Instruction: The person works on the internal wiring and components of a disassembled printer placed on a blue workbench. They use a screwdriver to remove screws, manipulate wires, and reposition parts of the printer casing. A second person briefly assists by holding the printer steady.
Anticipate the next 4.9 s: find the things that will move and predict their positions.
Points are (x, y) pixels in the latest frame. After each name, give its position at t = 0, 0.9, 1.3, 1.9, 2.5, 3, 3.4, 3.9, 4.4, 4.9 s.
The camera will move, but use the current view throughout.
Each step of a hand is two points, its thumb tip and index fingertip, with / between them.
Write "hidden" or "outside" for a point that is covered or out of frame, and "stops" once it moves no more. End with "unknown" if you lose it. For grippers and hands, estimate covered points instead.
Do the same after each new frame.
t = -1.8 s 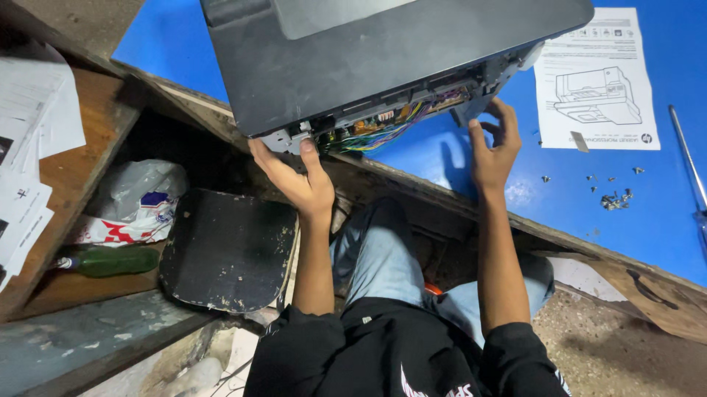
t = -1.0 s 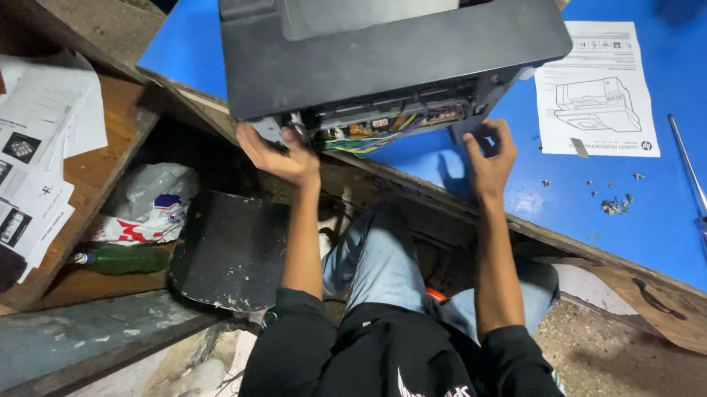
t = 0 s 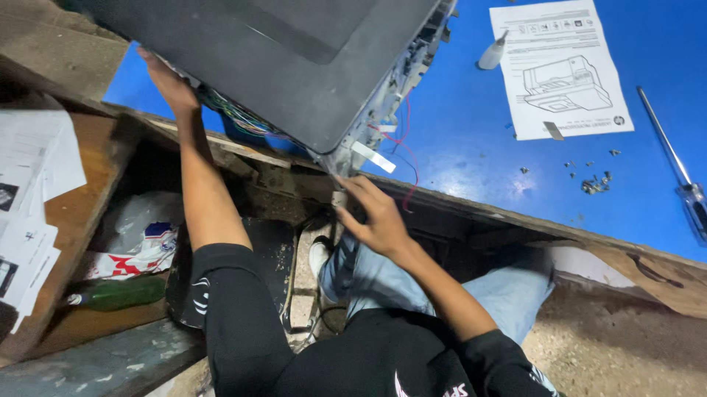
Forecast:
dark grey printer: (287, 55) (299, 65) (298, 62) (298, 67) (304, 65) (304, 67) (295, 73) (282, 65) (274, 67) (277, 75)
thin red wire with connector: (410, 157) (388, 151) (400, 146) (418, 135) (414, 134) (392, 98) (387, 114) (395, 105) (400, 96) (394, 101)
left hand: (143, 52)/(153, 25) (160, 77)/(171, 65) (159, 77)/(169, 63) (158, 76)/(181, 65) (156, 78)/(183, 65) (158, 79)/(180, 66) (165, 85)/(175, 70) (187, 82)/(168, 71) (190, 89)/(173, 78) (194, 90)/(179, 79)
right hand: (341, 211)/(340, 180) (403, 167)/(399, 157) (420, 163)/(419, 146) (371, 150)/(364, 133) (392, 101)/(394, 95) (393, 100)/(399, 92) (403, 102)/(401, 91) (407, 95)/(406, 87) (414, 80)/(416, 74) (410, 80)/(417, 80)

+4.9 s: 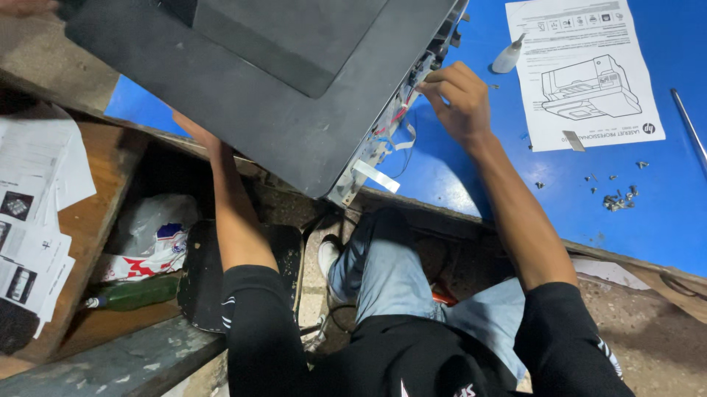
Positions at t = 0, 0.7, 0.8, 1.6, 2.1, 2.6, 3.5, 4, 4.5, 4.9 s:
dark grey printer: (282, 75) (302, 69) (302, 69) (320, 62) (332, 67) (339, 59) (332, 61) stops
thin red wire with connector: (402, 111) (411, 101) (410, 100) hidden hidden hidden hidden hidden hidden hidden
left hand: (197, 93)/(182, 81) (172, 94)/(179, 79) (171, 93)/(178, 78) (171, 87)/(201, 90) (166, 91)/(191, 102) (169, 88)/(193, 101) (166, 91)/(195, 96) (169, 89)/(194, 104) (168, 89)/(194, 87) (167, 90)/(198, 101)
right hand: (419, 88)/(428, 88) (426, 71)/(434, 67) (425, 72)/(438, 62) (400, 95)/(402, 94) (412, 89)/(413, 88) (407, 76)/(413, 71) (418, 76)/(414, 69) (401, 81)/(420, 80) (404, 84)/(412, 72) (399, 84)/(405, 75)

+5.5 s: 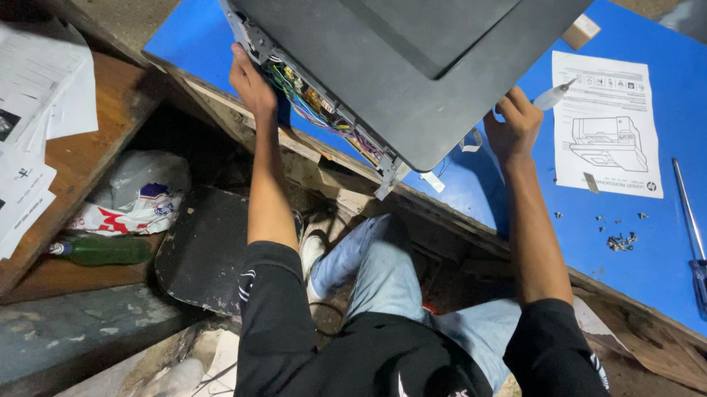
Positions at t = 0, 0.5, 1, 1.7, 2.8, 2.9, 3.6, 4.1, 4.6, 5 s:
left hand: (232, 45)/(241, 46) (511, 230)/(513, 214) (502, 158)/(481, 114) (507, 156)/(478, 118) (482, 117)/(471, 108) (482, 113)/(472, 105) (489, 138)/(491, 133) (481, 138)/(482, 128) (486, 136)/(477, 107) (487, 134)/(482, 109)
right hand: (487, 104)/(490, 97) (493, 104)/(495, 96) (490, 106)/(496, 106) (485, 104)/(496, 95) (486, 131)/(490, 123) (485, 137)/(490, 129) (482, 110)/(483, 110) (483, 109)/(488, 108) (484, 101)/(487, 90) (482, 96)/(486, 90)

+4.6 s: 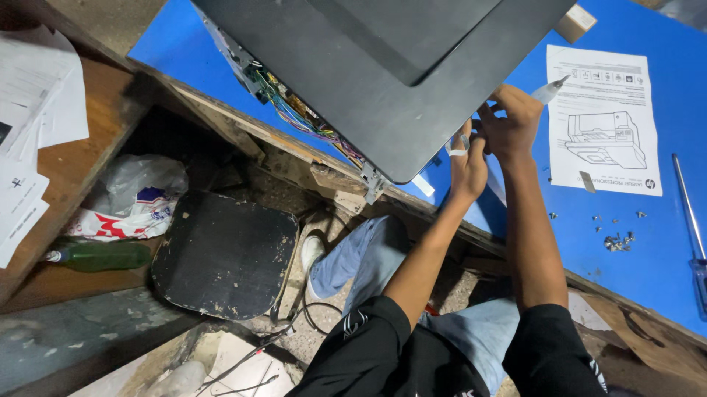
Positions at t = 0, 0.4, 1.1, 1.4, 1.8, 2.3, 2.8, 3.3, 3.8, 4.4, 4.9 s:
left hand: (480, 138)/(471, 108) (481, 136)/(476, 110) (482, 134)/(471, 104) (482, 137)/(467, 105) (487, 133)/(471, 102) (490, 142)/(474, 112) (495, 141)/(475, 117) (500, 146)/(479, 121) (480, 139)/(475, 121) (483, 134)/(488, 123) (492, 140)/(493, 129)
right hand: (478, 102)/(480, 92) (476, 97)/(480, 91) (478, 98)/(484, 92) (478, 102)/(483, 92) (485, 107)/(484, 97) (482, 97)/(502, 92) (480, 101)/(483, 99) (483, 112)/(486, 105) (486, 101)/(491, 94) (476, 108)/(485, 101) (497, 86)/(505, 92)

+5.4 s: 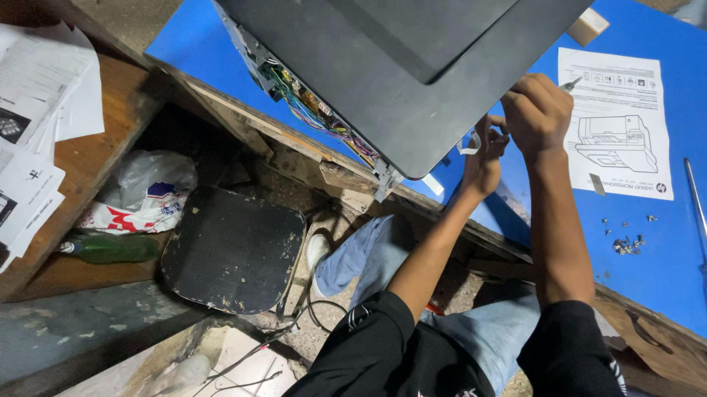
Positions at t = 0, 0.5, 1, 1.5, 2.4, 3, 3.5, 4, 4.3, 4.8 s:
left hand: (504, 136)/(502, 127) (502, 137)/(502, 131) (501, 98)/(495, 95) (502, 106)/(496, 79) (509, 141)/(502, 101) (501, 93)/(503, 74) (511, 76)/(510, 66) (512, 74)/(502, 67) (512, 77)/(509, 66) (508, 72)/(506, 64)
right hand: (502, 93)/(508, 98) (508, 87)/(514, 86) (518, 90)/(521, 84) (520, 59)/(523, 64) (512, 78)/(519, 86) (512, 83)/(518, 75) (523, 78)/(529, 64) (525, 69)/(531, 63) (526, 64)/(532, 61) (531, 64)/(546, 44)

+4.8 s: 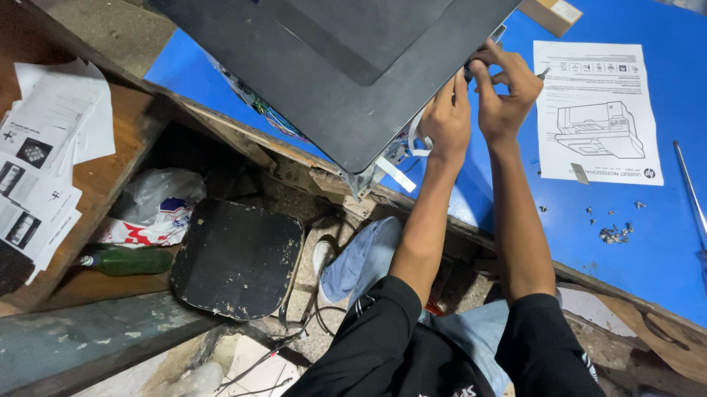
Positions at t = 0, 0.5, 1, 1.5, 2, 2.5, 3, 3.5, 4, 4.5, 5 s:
left hand: (459, 72)/(457, 64) (461, 69)/(458, 62) (463, 65)/(460, 59) (465, 68)/(460, 62) (464, 67)/(458, 61) (464, 64)/(458, 60) (460, 67)/(455, 62) (458, 67)/(454, 62) (457, 66)/(455, 60) (456, 76)/(452, 69) (464, 89)/(462, 74)
right hand: (477, 62)/(485, 42) (487, 60)/(485, 50) (480, 66)/(478, 57) (478, 68)/(478, 60) (477, 69)/(475, 61) (476, 69)/(473, 62) (477, 69)/(476, 62) (489, 59)/(524, 27) (485, 72)/(496, 30) (495, 64)/(507, 44) (477, 64)/(492, 48)

